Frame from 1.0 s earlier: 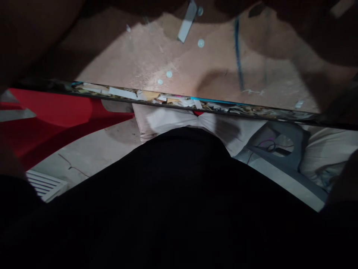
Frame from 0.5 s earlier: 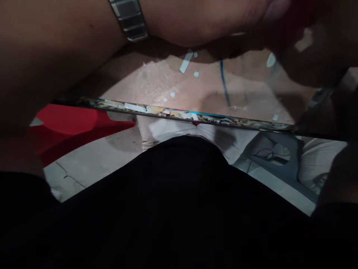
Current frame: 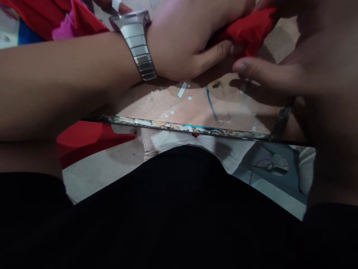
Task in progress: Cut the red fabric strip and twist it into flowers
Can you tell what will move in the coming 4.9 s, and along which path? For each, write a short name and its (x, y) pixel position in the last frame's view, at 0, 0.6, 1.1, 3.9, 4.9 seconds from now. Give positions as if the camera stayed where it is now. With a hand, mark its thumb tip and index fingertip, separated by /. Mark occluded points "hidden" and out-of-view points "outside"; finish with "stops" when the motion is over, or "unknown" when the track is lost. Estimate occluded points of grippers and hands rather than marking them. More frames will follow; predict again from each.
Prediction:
red fabric flower: (252, 31) (260, 17) (260, 16) outside outside
left hand: (195, 35)/(218, 22) (254, 26)/(250, 15) (263, 21)/outside outside outside
right hand: (331, 14)/(325, 52) (251, 38)/(251, 1) (250, 36)/(253, 7) unknown

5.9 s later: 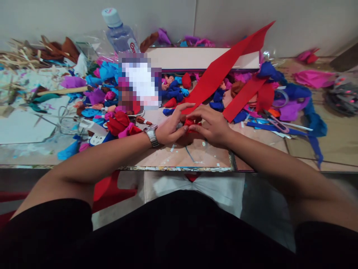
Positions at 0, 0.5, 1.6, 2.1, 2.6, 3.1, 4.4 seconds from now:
red fabric flower: (189, 125) (195, 121) (194, 121) (195, 120) (195, 121) (196, 121) (194, 119)
left hand: (190, 132)/(195, 106) (192, 128)/(194, 120) (190, 122)/(186, 125) (189, 122)/(187, 119) stops
right hand: (189, 130)/(187, 120) (192, 127)/(197, 119) (193, 125)/(193, 116) (197, 121)/(199, 115) (195, 124)/(198, 118) (194, 123)/(197, 117) (196, 117)/(197, 113)

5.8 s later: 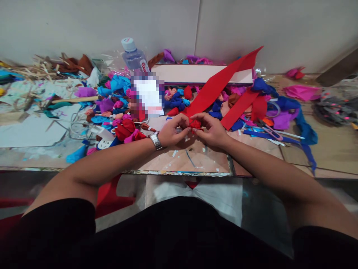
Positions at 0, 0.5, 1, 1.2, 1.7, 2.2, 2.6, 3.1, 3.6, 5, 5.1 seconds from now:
red fabric flower: (195, 124) (196, 124) (198, 127) (198, 126) (199, 128) (197, 131) (196, 132) (194, 133) (194, 132) stops
left hand: (192, 130)/(187, 126) (192, 129)/(188, 124) (193, 130)/(189, 125) (193, 130)/(189, 132) (194, 133)/(189, 134) (192, 129)/(192, 128) (192, 130)/(191, 131) (192, 128)/(190, 132) stops
right hand: (192, 131)/(189, 119) (191, 130)/(191, 123) (194, 128)/(192, 126) (194, 128)/(192, 124) (192, 129)/(193, 128) (194, 127)/(194, 126) (193, 129)/(192, 128) (192, 129)/(190, 128) (191, 133)/(189, 127) (192, 135)/(190, 131) (192, 135)/(190, 130)

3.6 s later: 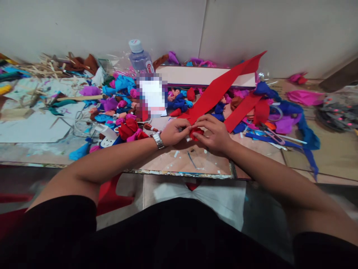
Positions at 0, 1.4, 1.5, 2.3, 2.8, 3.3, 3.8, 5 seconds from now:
red fabric flower: (196, 133) (197, 131) (198, 131) (198, 127) (200, 127) (202, 130) stops
right hand: (193, 134)/(192, 128) (194, 136)/(193, 132) (194, 136)/(193, 131) (196, 134)/(194, 130) (194, 134)/(194, 121) (196, 133)/(193, 126) (193, 135)/(193, 129) (197, 127)/(195, 128)

